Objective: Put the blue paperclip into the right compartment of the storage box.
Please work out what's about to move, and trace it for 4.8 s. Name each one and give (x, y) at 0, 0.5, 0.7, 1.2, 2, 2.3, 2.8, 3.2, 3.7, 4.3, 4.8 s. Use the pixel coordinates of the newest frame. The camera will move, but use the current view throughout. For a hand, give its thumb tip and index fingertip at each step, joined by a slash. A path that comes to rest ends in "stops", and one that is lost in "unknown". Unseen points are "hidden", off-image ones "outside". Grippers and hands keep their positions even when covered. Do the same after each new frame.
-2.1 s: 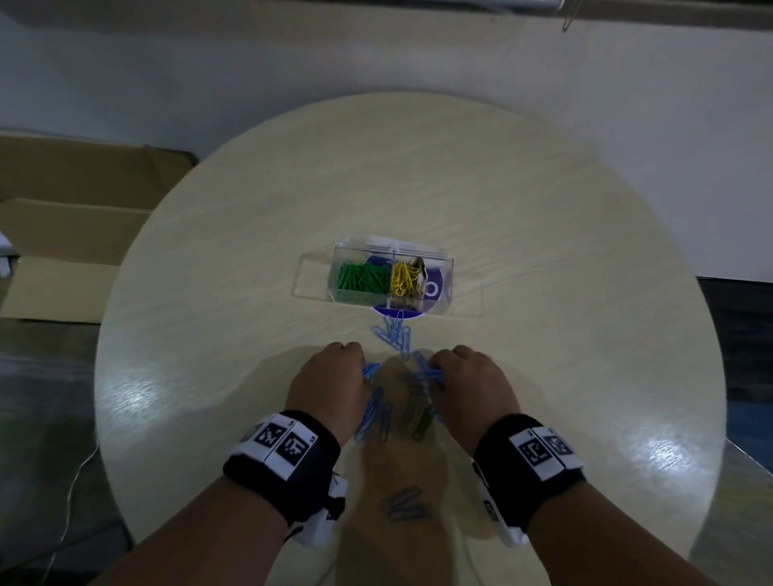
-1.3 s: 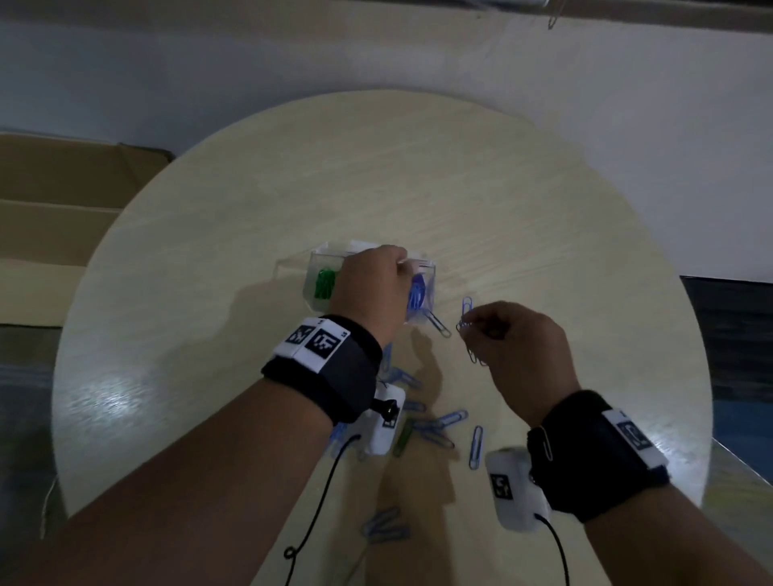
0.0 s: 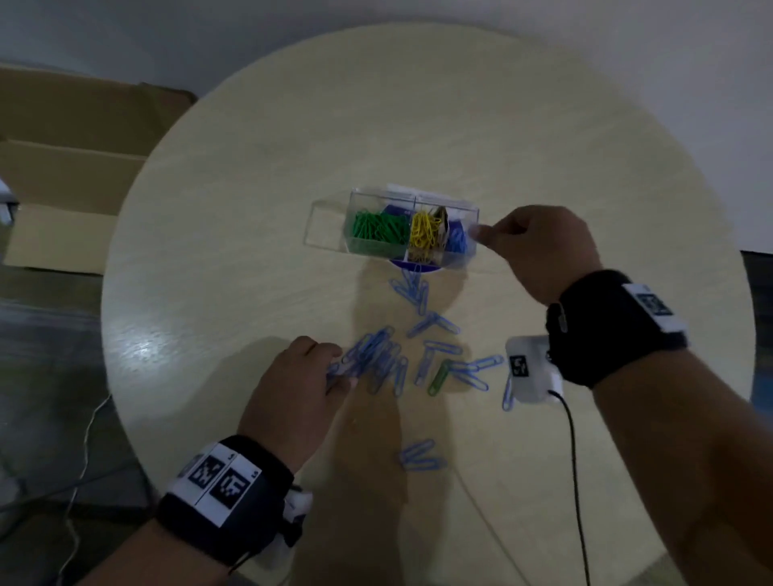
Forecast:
bunch of blue paperclips: (350, 358) (328, 373) (339, 370) (362, 327) (391, 282) (464, 198) hidden hidden hidden hidden hidden
bunch of blue paperclips: (508, 393) (512, 387) (492, 366) (431, 320) (444, 322) (500, 281) (475, 209) hidden hidden hidden hidden
bunch of blue paperclips: hidden hidden hidden hidden hidden hidden (365, 335) (356, 341) (363, 339) (368, 343) (406, 289)
bunch of blue paperclips: hidden hidden hidden hidden hidden (466, 364) (466, 364) (466, 364) (438, 334) (447, 336) (489, 300)
left hand: (348, 381)/(341, 357) (321, 396)/(311, 389) (330, 388)/(322, 398) (378, 345)/(347, 329) (393, 289)/(383, 299) (464, 207)/(444, 232) (397, 201)/(392, 229) (351, 335)/(345, 326) (350, 352)/(355, 341) (358, 357)/(357, 349) (401, 300)/(392, 307)
right hand: (472, 233)/(496, 248) (502, 408)/(515, 394) (501, 381)/(498, 370) (426, 333)/(438, 322) (453, 332)/(451, 331) (507, 293)/(505, 288) (492, 208)/(489, 217) (486, 306)/(493, 291) (453, 329)/(448, 321) (460, 347)/(458, 343) (504, 320)/(502, 315)

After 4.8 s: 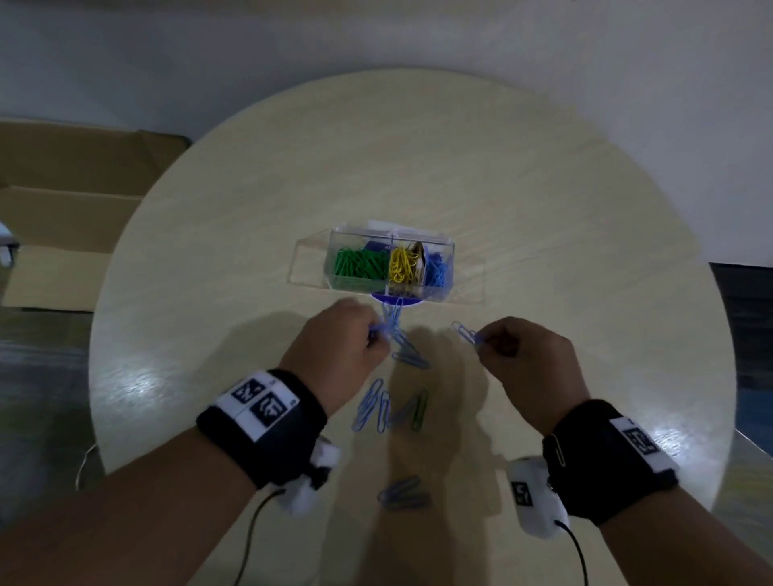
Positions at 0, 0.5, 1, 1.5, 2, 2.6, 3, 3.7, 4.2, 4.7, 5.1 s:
bunch of blue paperclips: (466, 333) (478, 281) hidden hidden hidden hidden hidden hidden hidden hidden hidden
bunch of blue paperclips: (393, 315) (393, 315) (384, 328) (349, 341) (345, 347) hidden hidden hidden hidden hidden hidden
bunch of blue paperclips: (409, 354) (409, 354) (409, 354) (413, 355) (434, 347) (479, 292) (433, 263) hidden hidden hidden hidden
bunch of blue paperclips: (372, 407) (372, 407) (372, 407) (372, 407) (372, 407) (372, 407) (372, 407) (363, 416) (361, 423) (408, 406) (404, 418)
bunch of blue paperclips: (403, 494) (403, 494) (403, 494) (403, 494) (403, 494) (403, 494) (403, 494) (398, 499) (429, 445) (467, 416) (479, 382)
left hand: (379, 337)/(370, 344) (418, 232)/(418, 236) (357, 327)/(379, 315) (335, 346)/(337, 339) (335, 360)/(322, 362) (428, 243)/(418, 271) (365, 274)/(377, 271) (351, 424)/(367, 401) (352, 430)/(346, 424) (404, 416)/(407, 392) (377, 418)/(389, 414)
right hand: (481, 352)/(479, 348) (488, 293)/(495, 283) (463, 280)/(465, 284) (424, 360)/(423, 356) (441, 356)/(448, 357) (487, 298)/(485, 302) (445, 262)/(450, 268) (414, 509)/(416, 509) (444, 463)/(438, 457) (471, 430)/(464, 422) (486, 398)/(484, 395)

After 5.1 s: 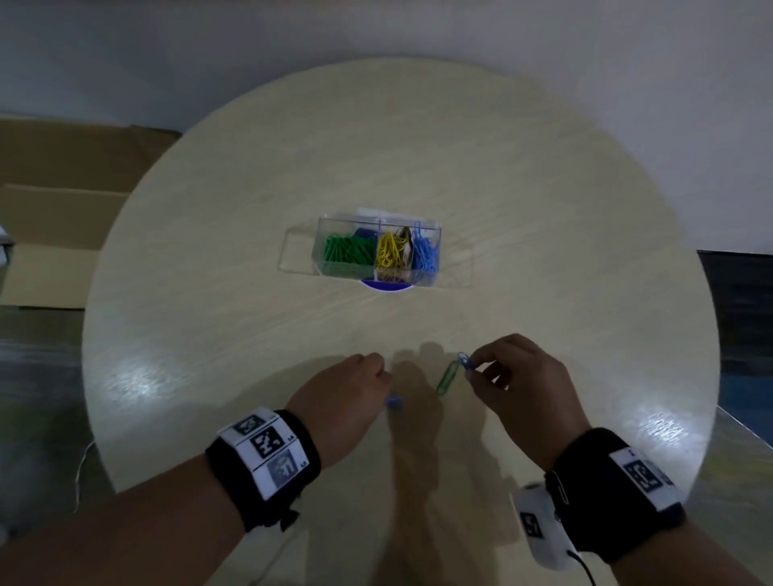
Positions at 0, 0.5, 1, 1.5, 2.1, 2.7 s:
bunch of blue paperclips: (394, 400) (427, 225) hidden hidden hidden hidden
bunch of blue paperclips: (465, 361) (481, 288) hidden hidden hidden hidden
left hand: (367, 400)/(379, 396) (433, 231)/(422, 229) (343, 208)/(350, 210) (328, 257)/(330, 247) (290, 301)/(294, 279) (275, 296)/(286, 289)
right hand: (473, 377)/(470, 373) (484, 303)/(485, 300) (436, 245)/(442, 240) (429, 260)/(428, 252) (432, 396)/(436, 383) (359, 233)/(350, 231)

